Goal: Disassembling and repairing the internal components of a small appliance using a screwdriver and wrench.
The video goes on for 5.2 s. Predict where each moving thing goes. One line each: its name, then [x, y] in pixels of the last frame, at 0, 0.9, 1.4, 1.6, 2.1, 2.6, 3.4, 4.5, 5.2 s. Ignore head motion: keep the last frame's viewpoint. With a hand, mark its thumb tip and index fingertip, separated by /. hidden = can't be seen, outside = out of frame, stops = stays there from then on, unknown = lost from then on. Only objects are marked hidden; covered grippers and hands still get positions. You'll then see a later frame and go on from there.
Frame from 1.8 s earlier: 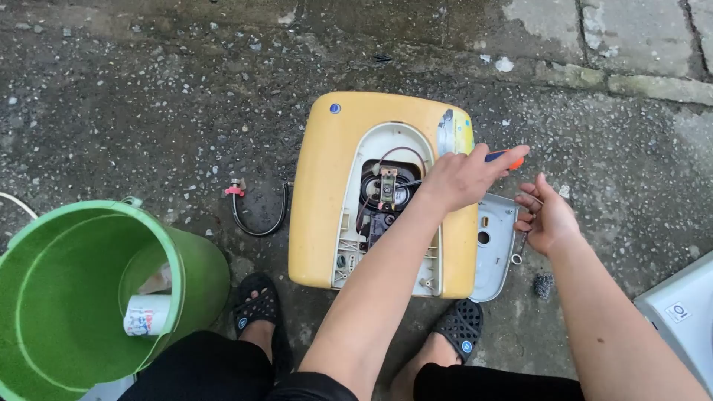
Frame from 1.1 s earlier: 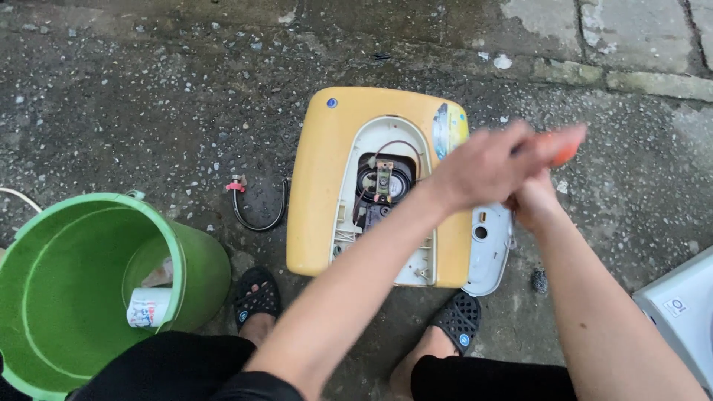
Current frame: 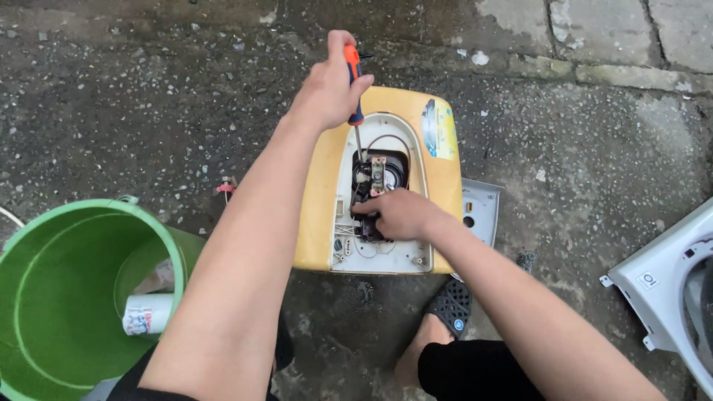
orange and blue screwdriver: [355, 100] [356, 107] [351, 105] [347, 101] [339, 106] [322, 110] [309, 99] [308, 92] [311, 104]
left hand: [366, 75]/[351, 52] [366, 77]/[350, 57] [363, 79]/[346, 56] [358, 73]/[340, 52] [346, 83]/[325, 61] [323, 82]/[300, 68] [304, 68]/[281, 56] [299, 59]/[273, 45] [283, 67]/[251, 57]
right hand: [388, 218]/[351, 210] [373, 185]/[370, 175] [374, 184]/[381, 182] [377, 186]/[380, 184] [399, 167]/[387, 162] [398, 168]/[390, 163] [368, 171]/[370, 165] [370, 147]/[377, 154] [405, 160]/[416, 161]

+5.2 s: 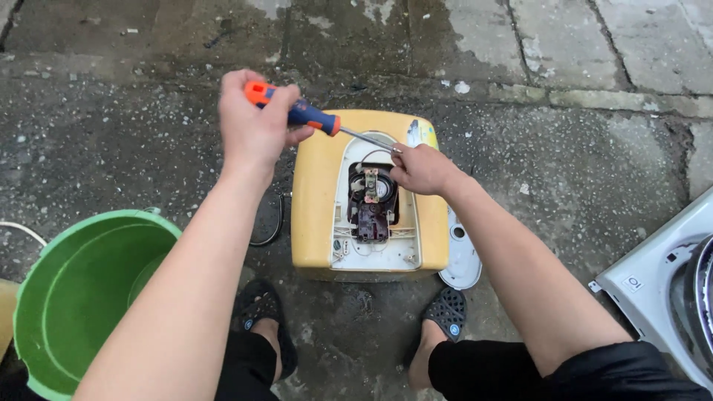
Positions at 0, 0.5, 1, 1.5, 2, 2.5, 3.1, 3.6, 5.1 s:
orange and blue screwdriver: [314, 117] [305, 122] [314, 124] [325, 116] [324, 110] [336, 130] [371, 120] [385, 130] [343, 115]
silver wrench: [399, 149] [415, 131] [431, 176] [420, 165] [433, 171] [421, 151] [409, 131] [406, 138] hidden
left hand: [293, 89]/[268, 83] [280, 97]/[249, 94] [283, 101]/[259, 107] [290, 100]/[275, 114] [294, 83]/[266, 86] [328, 107]/[298, 89] [384, 122]/[365, 94] [399, 135]/[386, 107] [362, 120]/[341, 96]
right hand: [394, 170]/[404, 170] [400, 158]/[404, 156] [392, 135]/[390, 130] [410, 100]/[406, 104] [400, 121]/[402, 126] [375, 175]/[372, 167] [385, 163]/[381, 159] [384, 171]/[385, 166] [384, 195]/[387, 190]

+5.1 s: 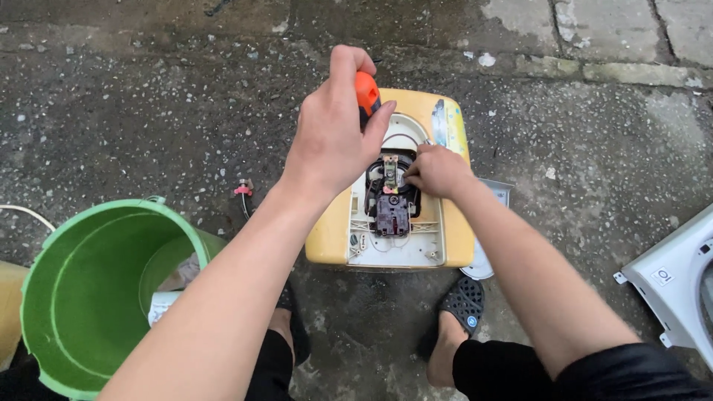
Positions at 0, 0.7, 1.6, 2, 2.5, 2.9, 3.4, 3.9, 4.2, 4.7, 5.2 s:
orange and blue screwdriver: [368, 100] [347, 122] [331, 132] [319, 132] [318, 130] [313, 127] [330, 133] [335, 128] [338, 134] [321, 122] [327, 132]
silver wrench: hidden hidden [445, 159] [444, 160] [426, 162] [436, 160] [448, 157] stops
left hand: [391, 106]/[367, 77] [351, 101]/[331, 78] [322, 104]/[305, 95] [306, 101]/[286, 97] [304, 100]/[285, 98] [295, 98]/[277, 100] [323, 105]/[306, 100] [328, 98]/[313, 89] [338, 104]/[316, 100] [312, 91]/[293, 91] [314, 102]/[291, 97]
right hand: [403, 183]/[406, 177] [416, 176]/[414, 169] [404, 197]/[399, 192] [402, 196]/[398, 191] [378, 190]/[376, 180] [378, 180]/[381, 176] [415, 178]/[404, 179] [418, 192]/[399, 189] [424, 189]/[396, 192] [424, 182]/[400, 186] [419, 178]/[407, 180]

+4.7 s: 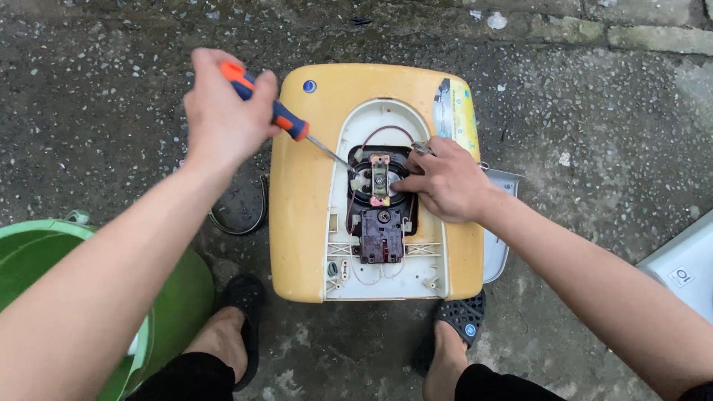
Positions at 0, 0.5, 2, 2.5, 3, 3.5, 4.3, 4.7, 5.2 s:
orange and blue screwdriver: [283, 117] [294, 128] [487, 152] [526, 99] [412, 59] [301, 20] [370, 149] [394, 111] [366, 136]
silver wrench: [451, 157] [452, 156] [524, 180] [522, 174] [463, 158] [450, 180] [469, 130] [466, 116] [459, 119]
metal screwdriver shaft: hidden hidden hidden hidden hidden hidden hidden [400, 98] [371, 136]
left hand: [266, 72]/[239, 72] [273, 88]/[241, 79] [503, 158]/[509, 147] [537, 115]/[548, 80] [460, 8]/[472, 30] [319, 33]/outside [466, 188]/[458, 175] [421, 126]/[395, 106] [384, 148]/[388, 139]
right hand: [422, 185]/[393, 189] [417, 179]/[402, 182] [511, 135]/[503, 133] [496, 125]/[506, 124] [450, 99]/[454, 138] [437, 117]/[423, 153] [457, 161]/[459, 135] [450, 142]/[453, 115] [427, 144]/[449, 119]

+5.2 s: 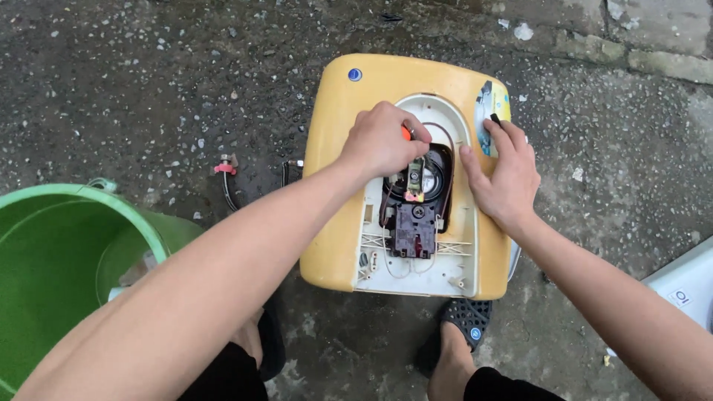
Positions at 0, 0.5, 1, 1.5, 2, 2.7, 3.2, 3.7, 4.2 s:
orange and blue screwdriver: [405, 133] [407, 126] [404, 196] [397, 195] [369, 175] [319, 140] [327, 145] [334, 151] [310, 167]
silver wrench: [497, 125] [495, 124] [494, 126] [498, 130] [511, 133] [512, 134] [513, 134] [505, 133] [469, 162]
metal screwdriver shaft: [410, 134] [416, 134] [436, 110] [458, 84] [480, 58] [418, 149] [406, 152] [408, 146] [382, 138]
left hand: [422, 147]/[426, 138] [416, 138]/[419, 125] [480, 196]/[492, 177] [468, 196]/[477, 183] [478, 78]/[468, 92] [403, 155]/[398, 150] [400, 165]/[403, 154] [396, 149]/[399, 137] [368, 143]/[363, 131]
right hand: [463, 147]/[485, 124] [463, 153]/[485, 123] [463, 149]/[483, 126] [473, 143]/[488, 124] [502, 138]/[497, 128] [505, 138]/[504, 123] [503, 137]/[504, 122] [489, 136]/[488, 126] [445, 169]/[445, 171]

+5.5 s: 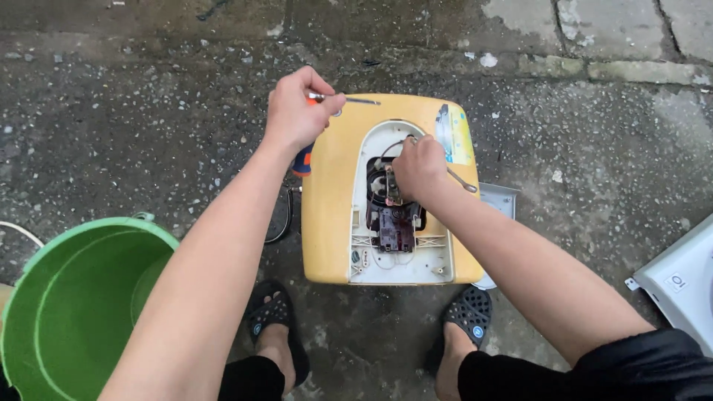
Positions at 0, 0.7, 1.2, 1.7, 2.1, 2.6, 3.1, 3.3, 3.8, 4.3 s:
orange and blue screwdriver: [304, 150] [299, 147] [299, 149] [315, 151] [375, 217] [423, 271] [432, 248] [439, 237] [423, 224] [421, 221]
silver wrench: [446, 167] [443, 169] [441, 175] [459, 182] [511, 259] [499, 273] [475, 251] [480, 241] [489, 220] [500, 216]
metal screwdriver shaft: [343, 99] [338, 99] [338, 101] [352, 89] [392, 152] [440, 229] [439, 193] [443, 185] [431, 171] [432, 164]
small screw: hidden hidden hidden hidden hidden [469, 191] [464, 163] [461, 151] [451, 138] [456, 134]
left hand: [342, 97]/[326, 101] [338, 95]/[321, 100] [337, 98]/[320, 103] [346, 88]/[335, 84] [415, 152]/[399, 152] [448, 188]/[438, 188] [459, 169]/[452, 163] [459, 157]/[457, 150] [445, 143]/[446, 130] [453, 139]/[452, 128]
right hand: [405, 171]/[413, 173] [416, 168]/[414, 170] [422, 168]/[419, 172] [413, 141]/[413, 144] [469, 176]/[461, 186] [480, 193]/[469, 202] [459, 170]/[443, 176] [463, 158]/[451, 163] [457, 152]/[453, 137] [460, 144]/[461, 135]

